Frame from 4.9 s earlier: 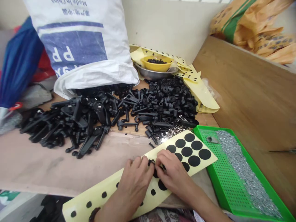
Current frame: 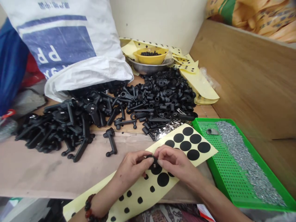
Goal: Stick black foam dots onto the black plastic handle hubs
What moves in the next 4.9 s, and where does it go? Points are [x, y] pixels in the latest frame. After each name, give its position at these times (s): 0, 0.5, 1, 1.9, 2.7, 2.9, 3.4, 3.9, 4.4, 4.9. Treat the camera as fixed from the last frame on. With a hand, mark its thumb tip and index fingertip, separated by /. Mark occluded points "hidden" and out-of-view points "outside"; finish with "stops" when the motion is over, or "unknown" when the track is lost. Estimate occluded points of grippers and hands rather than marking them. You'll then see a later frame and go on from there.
yellow backing sheet of foam dots: [148, 180] [148, 180] [150, 186] [144, 179] [144, 182] stops
black plastic crank handle: [150, 163] [143, 165] outside hidden hidden hidden hidden hidden hidden hidden
black plastic crank handle: [111, 141] [111, 141] [111, 141] [111, 141] [109, 139] [115, 144] [147, 162] [147, 164] stops
black foam dot: [154, 162] [148, 164] [78, 218] hidden hidden hidden hidden hidden hidden hidden
black foam dot: [157, 170] [157, 170] [157, 170] [157, 168] [155, 178] [154, 173] [154, 161] [153, 161] [153, 162] [153, 164]
left hand: [153, 160]/[155, 158] [149, 163]/[151, 159] outside/[87, 210] [149, 175]/[155, 170] [109, 145]/[106, 134] [115, 150]/[118, 139] [148, 172]/[151, 155] [147, 171]/[153, 156] [146, 171]/[153, 158] [154, 163]/[154, 160]
right hand: [158, 162]/[163, 166] [159, 158]/[153, 156] [155, 181]/[147, 177] [164, 166]/[160, 169] [162, 174]/[167, 182] [162, 171]/[166, 177] [161, 159]/[167, 166] [160, 161]/[166, 167] [159, 162]/[165, 167] [158, 165]/[164, 171]

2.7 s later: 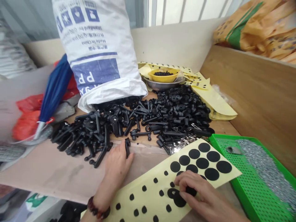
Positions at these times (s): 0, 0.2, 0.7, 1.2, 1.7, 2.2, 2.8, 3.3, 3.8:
yellow backing sheet of foam dots: [162, 188] [162, 188] [162, 188] [162, 188] [162, 188] [162, 188] [162, 188] [167, 204] [163, 199]
black plastic crank handle: [127, 147] [133, 152] [165, 173] [165, 175] [165, 176] [166, 176] [161, 180] hidden hidden
black foam dot: [173, 194] [173, 187] [172, 173] [172, 174] [171, 175] [171, 177] [166, 178] hidden hidden
left hand: [127, 152]/[125, 141] [133, 157]/[135, 147] [168, 184]/[169, 167] [166, 183]/[171, 169] [165, 183]/[171, 170] [173, 175]/[172, 173] [172, 185]/[169, 176] outside/[69, 217] [176, 205]/[180, 206]
right hand: [182, 188]/[188, 199] [182, 184]/[188, 191] [181, 171]/[187, 179] [180, 173]/[186, 181] [179, 174]/[185, 181] [177, 177]/[184, 185] [173, 176]/[163, 171] [188, 205]/[183, 202] [192, 197]/[186, 201]

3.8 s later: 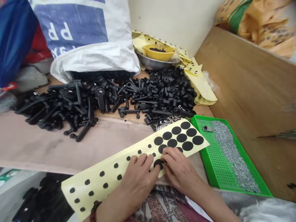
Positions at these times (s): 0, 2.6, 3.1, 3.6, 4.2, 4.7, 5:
yellow backing sheet of foam dots: [142, 165] hidden [149, 153] stops
black plastic crank handle: hidden hidden hidden hidden [122, 134] [143, 143] [146, 142]
pile of black crank handles: [58, 110] [75, 118] [91, 123] [103, 122] [95, 113] stops
black foam dot: [158, 165] hidden hidden [148, 162] [152, 148] [154, 141] [153, 141]
left hand: [153, 170]/[157, 170] [34, 101]/[31, 100] [58, 109]/[55, 108] [73, 107]/[69, 105] [119, 141]/[125, 131] [146, 149]/[147, 140] [148, 149]/[151, 141]

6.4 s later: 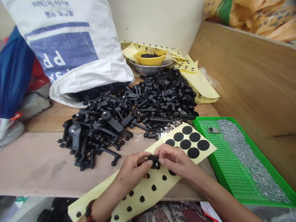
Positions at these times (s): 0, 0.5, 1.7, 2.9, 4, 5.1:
yellow backing sheet of foam dots: [150, 177] [150, 177] [158, 181] [150, 177] stops
black plastic crank handle: [110, 152] [110, 152] [110, 152] [108, 153] [144, 166] [147, 169]
black foam dot: hidden hidden [171, 167] [164, 171] [155, 165] [153, 166]
left hand: [155, 164]/[157, 160] [154, 160]/[155, 160] [169, 191]/[164, 184] [113, 162]/[115, 155] [147, 173]/[147, 154] [146, 176]/[154, 158]
right hand: [159, 160]/[166, 165] [161, 161]/[160, 166] [170, 169]/[171, 167] [172, 168]/[174, 174] [161, 161]/[166, 166] [158, 163]/[163, 169]

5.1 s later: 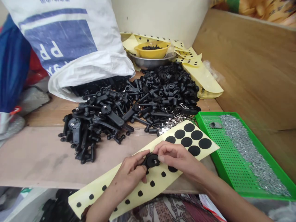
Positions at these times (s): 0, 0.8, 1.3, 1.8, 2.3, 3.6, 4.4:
yellow backing sheet of foam dots: [150, 172] [150, 172] [150, 172] [154, 173] [149, 178] [158, 172] [158, 172]
black plastic crank handle: [148, 162] [146, 162] [144, 167] hidden hidden hidden hidden
black foam dot: [153, 160] [151, 161] [148, 165] hidden hidden hidden hidden
black foam dot: [173, 168] [173, 168] [173, 168] [173, 168] [172, 168] hidden [157, 148]
left hand: [146, 169]/[154, 152] [153, 160]/[151, 158] [153, 169]/[151, 159] unknown
right hand: [158, 157]/[163, 163] [160, 159]/[159, 166] [151, 163]/[140, 160] [180, 166]/[178, 168] [179, 166]/[175, 165] unknown

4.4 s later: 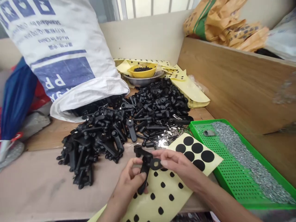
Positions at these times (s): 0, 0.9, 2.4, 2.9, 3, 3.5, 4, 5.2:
yellow backing sheet of foam dots: [158, 188] [158, 188] [158, 188] [158, 188] [158, 188] [158, 188] [145, 196] [142, 193]
black plastic crank handle: [144, 173] [149, 173] [150, 176] [153, 179] [152, 178] [143, 202] hidden hidden
black plastic crank handle: [142, 152] [141, 141] stops
black foam dot: [156, 164] [158, 170] [156, 175] [157, 179] [157, 178] [149, 191] hidden hidden
left hand: [146, 171]/[142, 162] [151, 179]/[155, 164] [155, 177]/[155, 170] [156, 176]/[156, 174] [156, 176]/[155, 173] [146, 189]/[147, 183] unknown
right hand: [161, 161]/[168, 167] [164, 168]/[170, 174] [163, 173]/[167, 178] [164, 175]/[165, 182] [166, 171]/[162, 177] [151, 184]/[141, 184] [167, 180]/[160, 184] [158, 169]/[159, 175]

